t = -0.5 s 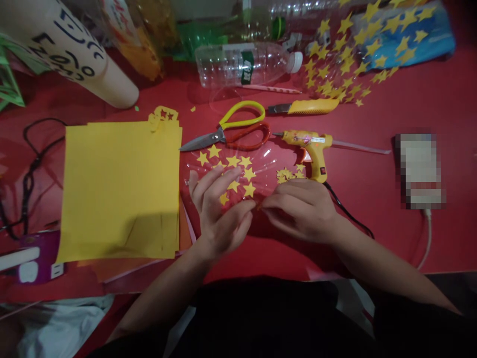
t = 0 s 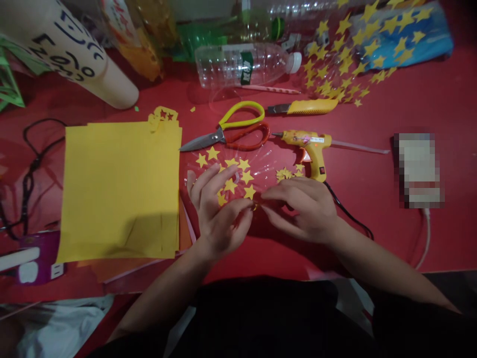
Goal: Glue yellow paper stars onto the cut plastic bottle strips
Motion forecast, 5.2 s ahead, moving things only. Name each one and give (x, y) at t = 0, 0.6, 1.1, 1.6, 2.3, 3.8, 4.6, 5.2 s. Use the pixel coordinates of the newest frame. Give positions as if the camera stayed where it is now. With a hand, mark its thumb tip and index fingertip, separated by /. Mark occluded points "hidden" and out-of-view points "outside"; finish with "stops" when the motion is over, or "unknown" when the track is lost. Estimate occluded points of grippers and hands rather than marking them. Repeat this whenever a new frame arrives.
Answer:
cut plastic bottle with star-tipped strips: (231, 176) (229, 176) (228, 176) (228, 177) (223, 183) (233, 184) stops
left hand: (244, 202)/(249, 207) (239, 197)/(248, 203) (242, 198)/(247, 202) (244, 205)/(243, 196) (161, 160)/(191, 147) (196, 194)/(205, 197) (269, 239)/(273, 247) (267, 236)/(267, 249)
right hand: (265, 205)/(262, 203) (263, 213)/(255, 208) (263, 210)/(257, 206) (276, 195)/(267, 195) (269, 196)/(273, 188) (293, 181)/(287, 180) (291, 183)/(289, 188) (288, 223)/(282, 219)

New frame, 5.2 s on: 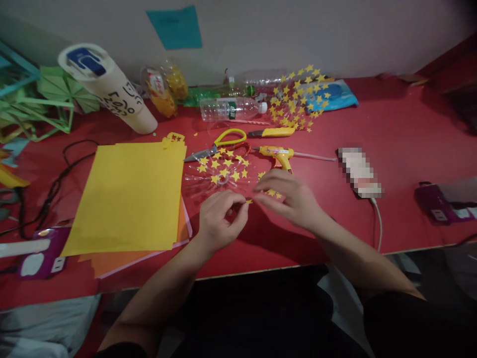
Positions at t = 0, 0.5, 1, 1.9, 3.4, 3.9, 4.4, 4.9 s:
yellow hot glue gun: (279, 154) (281, 153) (309, 168) (287, 207) (287, 205) (286, 205) (302, 173) (286, 156)
yellow paper star: (249, 201) (229, 189) (230, 188) (229, 188) (231, 188) (231, 188) (226, 187) (224, 186)
left hand: (245, 201)/(245, 209) (223, 190)/(227, 196) (224, 189)/(227, 192) (227, 190)/(228, 193) (228, 191)/(229, 194) (228, 191)/(229, 194) (221, 188)/(224, 190) (221, 189)/(223, 192)
right hand: (258, 191)/(256, 193) (279, 158)/(289, 164) (292, 180)/(288, 176) (268, 216)/(271, 216) (264, 214)/(270, 213) (264, 214)/(267, 212) (283, 178)/(279, 189) (283, 164)/(290, 173)

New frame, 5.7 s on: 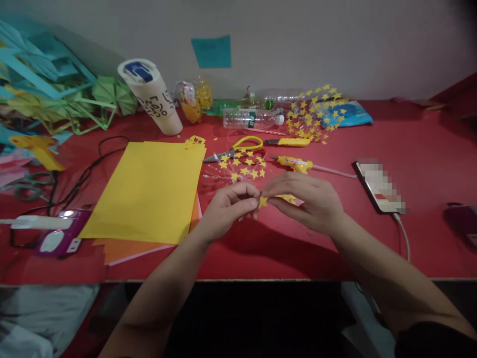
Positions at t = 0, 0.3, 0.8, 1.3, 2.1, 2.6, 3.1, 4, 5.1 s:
yellow paper star: (263, 201) (262, 205) (263, 198) (259, 195) (257, 195) (257, 193) (253, 194) stops
left hand: (258, 201)/(258, 203) (258, 204)/(257, 208) (244, 193)/(246, 185) (247, 190)/(255, 182) (244, 190)/(255, 186) (245, 189)/(253, 185) (246, 185)/(250, 185) (246, 187)/(249, 187) (244, 183)/(248, 189)
right hand: (270, 198)/(260, 200) (268, 202)/(262, 209) (269, 194)/(267, 201) (267, 187)/(263, 194) (264, 185)/(262, 195) (263, 183)/(259, 188) (262, 192)/(254, 187) (260, 191)/(255, 186) (257, 193)/(251, 187)

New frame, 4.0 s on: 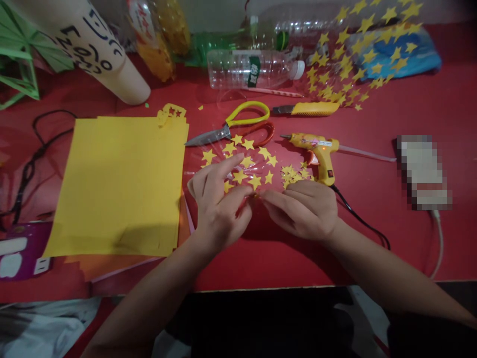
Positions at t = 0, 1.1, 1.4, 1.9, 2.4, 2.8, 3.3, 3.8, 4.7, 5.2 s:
yellow paper star: (256, 195) (254, 193) (253, 189) (259, 191) (260, 192) (268, 185) stops
yellow paper star: hidden hidden hidden hidden hidden hidden hidden hidden (288, 226) (250, 203)
left hand: (246, 192)/(251, 194) (244, 187)/(249, 195) (242, 189)/(251, 189) (244, 194)/(248, 188) (199, 174)/(218, 160) (204, 174)/(214, 165) (198, 182)/(206, 163) (254, 198)/(264, 192) (281, 227)/(285, 232) (244, 204)/(246, 217)
right hand: (266, 200)/(260, 193) (263, 203)/(253, 195) (267, 200)/(258, 190) (281, 192)/(268, 188) (286, 178)/(269, 168) (295, 166)/(279, 147) (285, 168)/(282, 167) (290, 163)/(287, 169) (294, 225)/(291, 234) (318, 151)/(327, 160)

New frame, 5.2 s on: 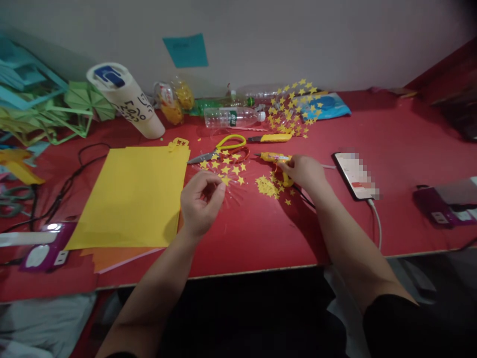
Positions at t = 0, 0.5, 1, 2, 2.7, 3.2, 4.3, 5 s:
yellow hot glue gun: (280, 160) (290, 151) (279, 153) (271, 185) (269, 185) (269, 186) (278, 157) (272, 159)
yellow paper star: (225, 182) (217, 173) (217, 173) (220, 174) (220, 174) (220, 175) (217, 172) (236, 189)
left hand: (222, 183)/(223, 191) (215, 175)/(215, 179) (215, 176)/(215, 180) (217, 177)/(218, 184) (217, 177)/(219, 185) (217, 178)/(219, 184) (216, 175)/(212, 180) (233, 190)/(231, 194)
right hand: (280, 163)/(288, 169) (288, 150)/(290, 156) (270, 175)/(274, 165) (255, 193)/(251, 196) (253, 193)/(249, 195) (251, 193)/(250, 196) (273, 164)/(283, 176) (242, 191)/(237, 195)

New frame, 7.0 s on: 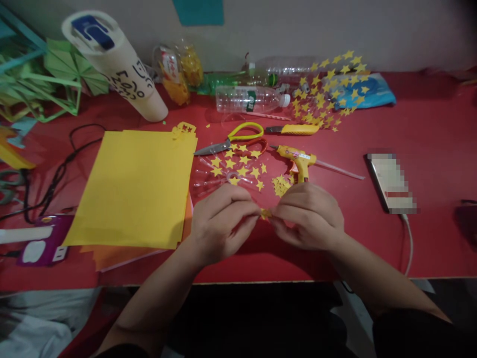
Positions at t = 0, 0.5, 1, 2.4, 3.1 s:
right hand: (270, 212)/(268, 215) (267, 212)/(274, 219) (272, 208)/(274, 223) (268, 213)/(274, 231) (271, 212)/(275, 231)

